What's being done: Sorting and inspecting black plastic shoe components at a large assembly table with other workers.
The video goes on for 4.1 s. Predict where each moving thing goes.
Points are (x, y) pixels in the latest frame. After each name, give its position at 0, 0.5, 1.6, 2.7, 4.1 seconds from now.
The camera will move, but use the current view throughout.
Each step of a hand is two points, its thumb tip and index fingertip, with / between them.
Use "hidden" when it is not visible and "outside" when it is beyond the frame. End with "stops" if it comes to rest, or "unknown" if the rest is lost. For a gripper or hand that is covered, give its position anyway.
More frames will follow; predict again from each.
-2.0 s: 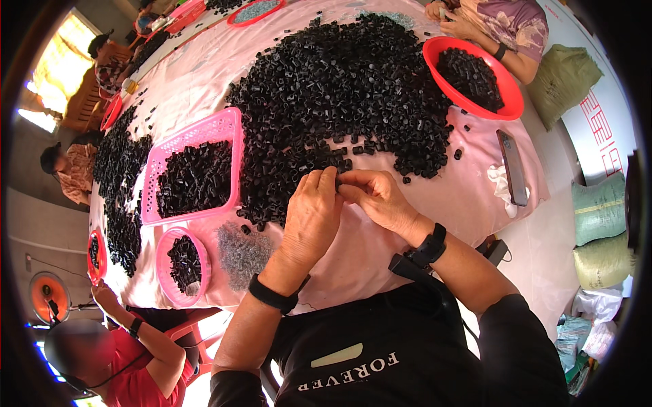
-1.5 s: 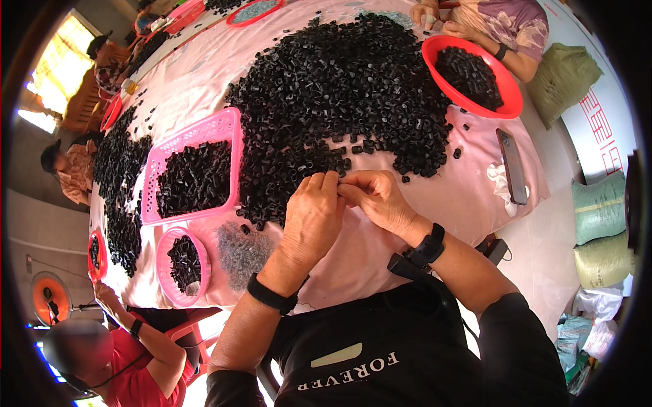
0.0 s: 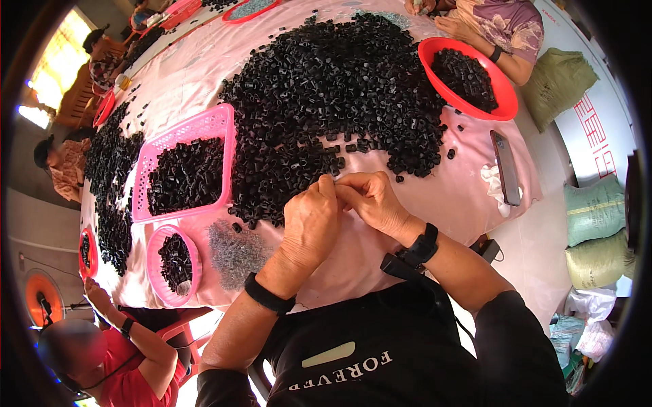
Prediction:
left hand: (334, 201)/(330, 181) (337, 194)/(332, 171) (290, 213)/(293, 207) (308, 223)/(310, 217) (304, 235)/(305, 222)
right hand: (333, 190)/(333, 196) (339, 182)/(333, 194) (340, 193)/(336, 184) (336, 198)/(324, 198) (322, 222)/(323, 224)

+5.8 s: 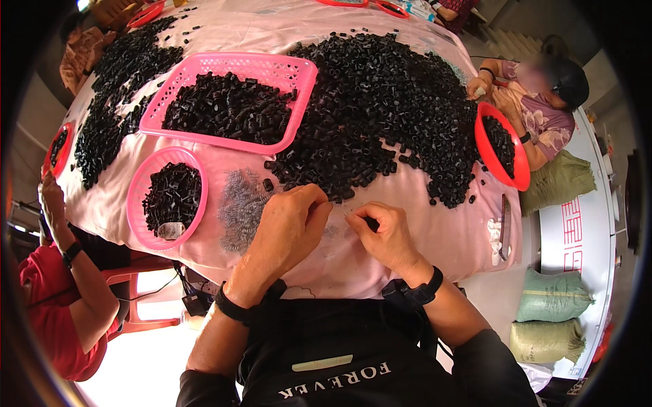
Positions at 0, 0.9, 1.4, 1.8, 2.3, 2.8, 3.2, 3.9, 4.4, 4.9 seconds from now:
small black plastic shell: hidden (369, 202) (352, 210) (350, 213) (351, 214) (351, 215) (363, 194) (350, 200) stops
left hand: (325, 205)/(324, 203) (322, 211)/(321, 206) (334, 213)/(335, 207) (340, 215)/(342, 208) (345, 214)/(345, 211) (338, 220)/(342, 215) (311, 194)/(317, 188) (324, 212)/(329, 204) (324, 215)/(331, 210) (330, 224)/(336, 218)
right hand: (349, 217)/(354, 217) (368, 207)/(360, 194) (352, 217)/(342, 203) (348, 220)/(341, 207) (347, 220)/(339, 213) (349, 221)/(343, 216) (362, 200)/(356, 194) (351, 205)/(346, 196) stops

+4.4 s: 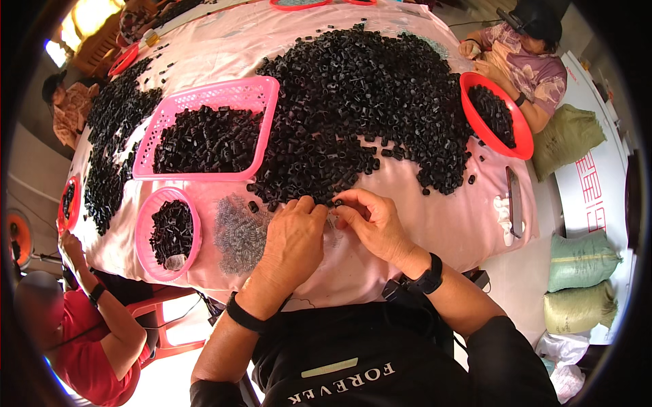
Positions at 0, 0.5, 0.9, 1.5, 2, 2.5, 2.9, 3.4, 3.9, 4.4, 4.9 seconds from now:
small black plastic shell: (337, 202) (338, 204) (339, 203) (339, 201) (336, 208) (337, 207) (342, 216) (338, 211) (343, 214) stops
left hand: (314, 226)/(319, 219) (320, 233)/(325, 227) (319, 228)/(323, 219) (317, 227)/(327, 214) (324, 210)/(329, 194) (328, 206)/(334, 196) (342, 224)/(346, 191) (341, 225)/(339, 192) (342, 224)/(345, 195) (344, 220)/(347, 193) (345, 228)/(350, 200)
right hand: (339, 209)/(333, 202) (339, 211)/(335, 205) (338, 209)/(334, 205) (339, 207)/(336, 203) (336, 214)/(332, 207) (336, 211)/(331, 209) (341, 206)/(335, 213) (339, 208)/(335, 219) (343, 211)/(340, 225) stops

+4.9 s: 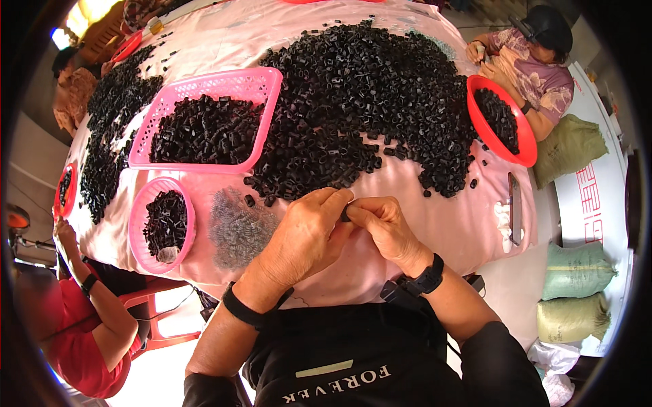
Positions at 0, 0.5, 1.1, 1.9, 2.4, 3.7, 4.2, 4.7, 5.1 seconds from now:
small black plastic shell: (345, 214) (346, 206) (338, 213) (335, 210) (338, 210) (344, 207) (279, 152) hidden hidden
left hand: (344, 226)/(350, 198) (345, 217)/(351, 185) (328, 198)/(332, 196) (325, 215)/(341, 192) (329, 207)/(345, 191) (343, 217)/(345, 189) (293, 163)/(284, 132) (321, 207)/(332, 196) (323, 204)/(326, 197)
right hand: (348, 211)/(339, 222) (349, 204)/(339, 211) (339, 214)/(330, 215) (340, 213)/(329, 218) (341, 210)/(331, 214) (346, 203)/(339, 212) (363, 187)/(346, 190) (358, 189)/(349, 184) (352, 193)/(346, 186)

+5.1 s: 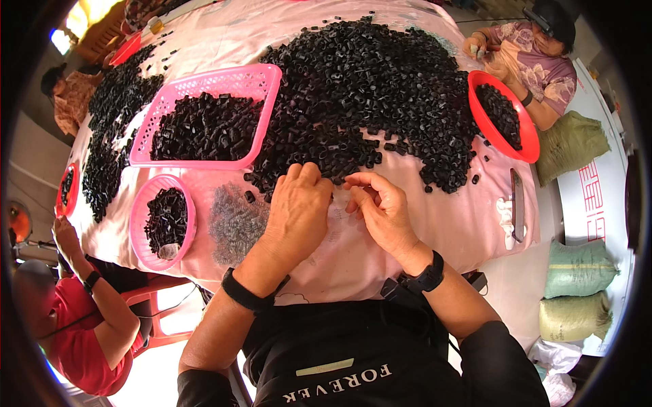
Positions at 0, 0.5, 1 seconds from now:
left hand: (322, 200)/(326, 193) (333, 211)/(337, 200) (335, 219)/(334, 212)

